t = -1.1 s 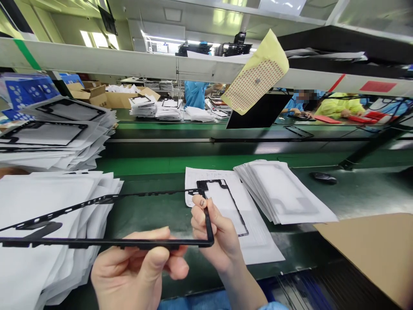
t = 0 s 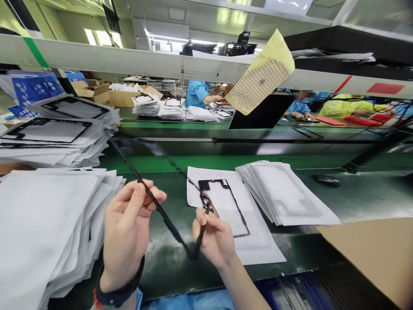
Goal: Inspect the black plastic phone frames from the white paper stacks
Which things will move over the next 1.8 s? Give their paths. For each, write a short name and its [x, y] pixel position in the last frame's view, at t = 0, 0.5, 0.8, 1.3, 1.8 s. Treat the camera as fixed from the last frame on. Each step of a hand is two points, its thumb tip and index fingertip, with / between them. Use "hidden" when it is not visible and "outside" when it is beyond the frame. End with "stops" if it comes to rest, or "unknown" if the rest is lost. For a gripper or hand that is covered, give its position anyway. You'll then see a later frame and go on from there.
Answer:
black plastic phone frame: [165, 191] [192, 173] [191, 175] [192, 188] [192, 174]
left hand: [147, 183]/[149, 186] [167, 187]/[166, 180] [172, 200]/[172, 195] [170, 204]/[172, 197] [167, 204]/[170, 196]
right hand: [206, 214]/[205, 223] [211, 200]/[206, 199] [215, 197]/[206, 194] [223, 206]/[208, 202] [217, 206]/[205, 200]

